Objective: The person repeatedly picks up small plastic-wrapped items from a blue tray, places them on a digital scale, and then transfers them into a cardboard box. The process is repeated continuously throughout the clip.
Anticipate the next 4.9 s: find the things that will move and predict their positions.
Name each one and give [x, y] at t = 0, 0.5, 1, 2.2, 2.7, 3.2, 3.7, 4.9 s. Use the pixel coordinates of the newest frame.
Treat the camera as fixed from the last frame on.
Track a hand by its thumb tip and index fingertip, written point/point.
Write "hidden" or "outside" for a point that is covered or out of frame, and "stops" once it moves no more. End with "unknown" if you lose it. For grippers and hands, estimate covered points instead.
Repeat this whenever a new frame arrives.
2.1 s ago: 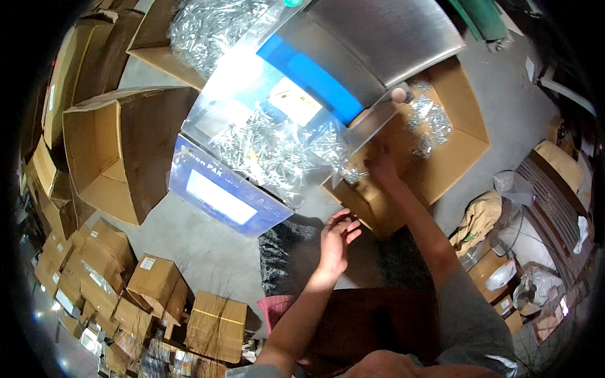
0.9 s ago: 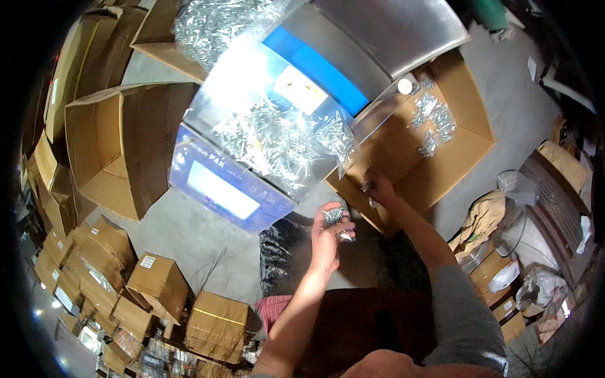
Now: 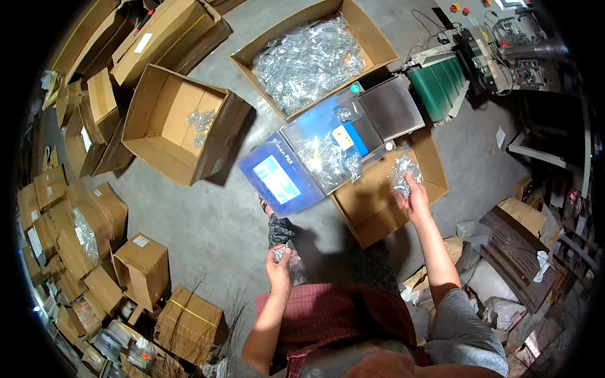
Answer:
clear packet of screws: [286, 259] [296, 254] [294, 251] [291, 250] [294, 249] [334, 197] [362, 136] [364, 168]
clear packet of screws: [402, 184] [400, 191] [395, 187] [354, 128] hidden hidden hidden hidden
right hand: [409, 173]/[398, 178] [407, 185]/[402, 185] [396, 180]/[394, 179] [384, 183]/[381, 182] [364, 204]/[361, 202] [330, 204]/[328, 201] [381, 174]/[377, 172] [382, 158]/[372, 159]

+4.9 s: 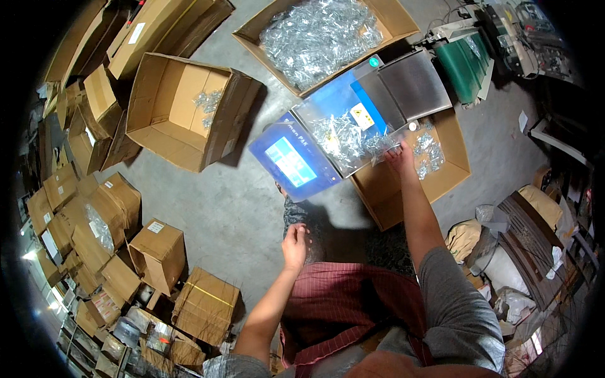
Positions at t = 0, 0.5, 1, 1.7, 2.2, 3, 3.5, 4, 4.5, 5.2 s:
clear packet of screws: [386, 146] [379, 192] [306, 237] outside outside outside outside [383, 370] [386, 371] [391, 366]
left hand: [303, 228]/[307, 227] [308, 224]/[313, 224] [268, 247]/[285, 227] outside outside outside outside outside outside outside/[392, 373]
right hand: [404, 136]/[393, 138] [392, 186]/[390, 181] [332, 258]/[313, 220] outside outside outside outside outside outside outside/[399, 377]

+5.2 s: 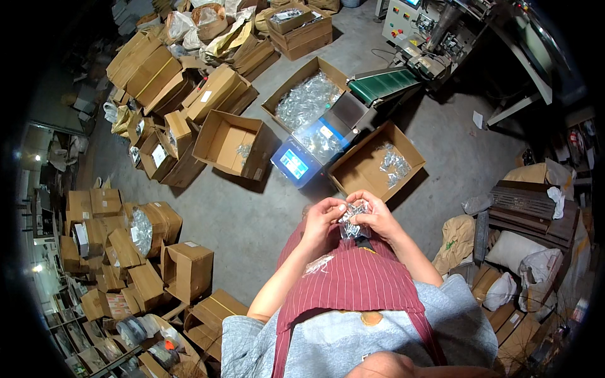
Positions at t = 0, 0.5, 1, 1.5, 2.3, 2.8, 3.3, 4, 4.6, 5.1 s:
clear packet of screws: [354, 222] [357, 226] [363, 229] [369, 225] [352, 168] [317, 154] [337, 130] [344, 150] [349, 166] [367, 173]
left hand: [344, 206]/[346, 205] [348, 211]/[349, 211] [352, 213]/[354, 217] [357, 215]/[359, 215] [343, 149]/[342, 148] [265, 108]/[266, 109] [306, 160]/[309, 161] [314, 190]/[317, 195] [318, 188]/[318, 195] [322, 190]/[322, 197]
right hand: [353, 219]/[349, 201] [354, 218]/[356, 209] [357, 220]/[361, 214] [365, 214]/[369, 210] [351, 169]/[353, 164] [320, 155]/[322, 153] [344, 128]/[345, 124] [353, 153]/[354, 153] [355, 152]/[356, 153] [367, 172]/[368, 171]

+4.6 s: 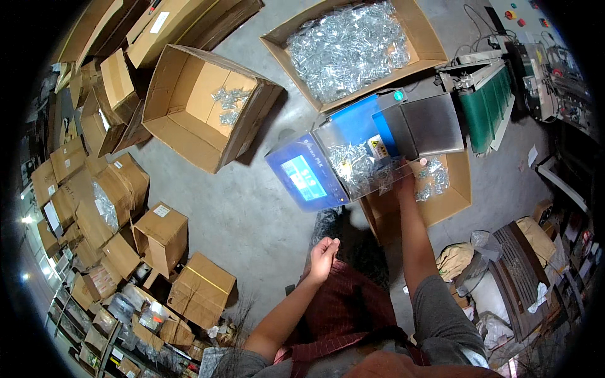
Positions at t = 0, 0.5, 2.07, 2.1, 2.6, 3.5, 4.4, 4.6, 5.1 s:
clear packet of screws: [384, 177] [402, 191] [367, 218] [367, 218] [372, 219] [372, 213] [380, 212] stops
small silver screw: hidden hidden [358, 208] [359, 207] [353, 212] [344, 221] [341, 212] stops
left hand: [335, 239]/[333, 252] [340, 237]/[337, 248] [353, 211]/[353, 209] [352, 210]/[351, 208] [352, 217]/[351, 215] [355, 221]/[359, 218] [347, 210]/[350, 207] [355, 210]/[356, 209] [362, 212]/[362, 212]
right hand: [401, 161]/[400, 159] [403, 191]/[405, 186] [367, 211]/[364, 207] [366, 212]/[363, 207] [378, 207]/[375, 204] [371, 213]/[373, 208] [373, 214]/[375, 207] [376, 213]/[378, 208] [378, 214]/[380, 206]

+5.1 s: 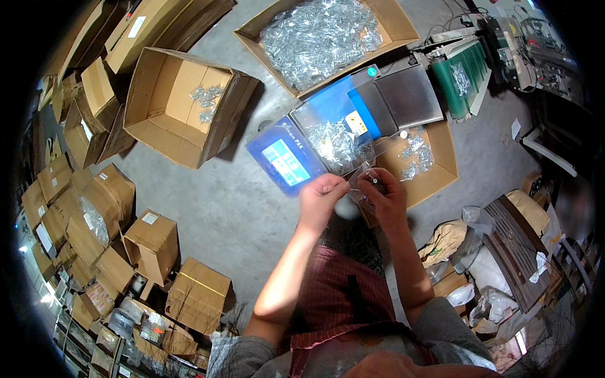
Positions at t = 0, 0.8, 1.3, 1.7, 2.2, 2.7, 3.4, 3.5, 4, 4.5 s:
clear packet of screws: [366, 185] [367, 189] [370, 189] [373, 188] [373, 187] [368, 187] [369, 192] [369, 193] [371, 206] [369, 111]
left hand: [346, 186]/[345, 186] [345, 180]/[351, 180] [351, 181]/[353, 175] [353, 177]/[357, 178] [352, 177]/[356, 181] [348, 179]/[350, 190] [348, 178]/[353, 180] [347, 178]/[351, 180] [248, 146]/[255, 150] [292, 178]/[300, 185]
right hand: [361, 185]/[363, 177] [364, 193]/[366, 179] [364, 190]/[366, 177] [367, 189]/[369, 176] [363, 188]/[368, 174] [359, 186]/[365, 177] [359, 189]/[363, 186] [359, 190]/[363, 186] [368, 203]/[368, 198] [403, 131]/[403, 124]

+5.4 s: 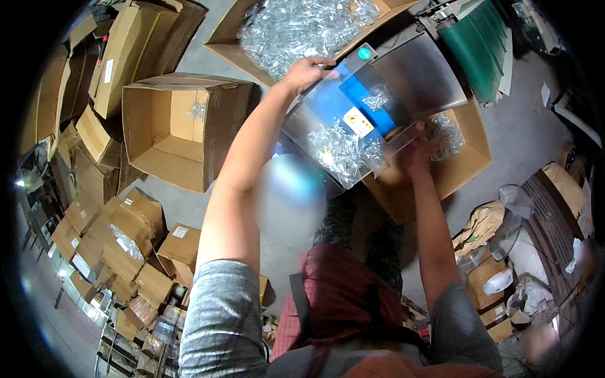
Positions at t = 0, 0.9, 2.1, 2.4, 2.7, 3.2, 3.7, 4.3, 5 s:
clear packet of screws: [372, 155] [372, 155] [375, 161] [385, 166] [372, 192] [358, 227] [363, 247] [355, 248] [360, 246]
left hand: [341, 74]/[337, 65] [323, 76]/[317, 75] [290, 123]/[280, 114] [314, 152]/[310, 146] [368, 199]/[364, 190] [349, 205]/[350, 200] [356, 216]/[357, 211] [349, 214]/[352, 214] [350, 218]/[354, 215]
right hand: [413, 137]/[413, 131] [399, 161]/[398, 156] [381, 155]/[392, 146] [386, 161]/[397, 157] [377, 185]/[379, 168] [369, 204]/[364, 199] [370, 213]/[366, 211] [364, 221]/[360, 214] [365, 224]/[361, 212]

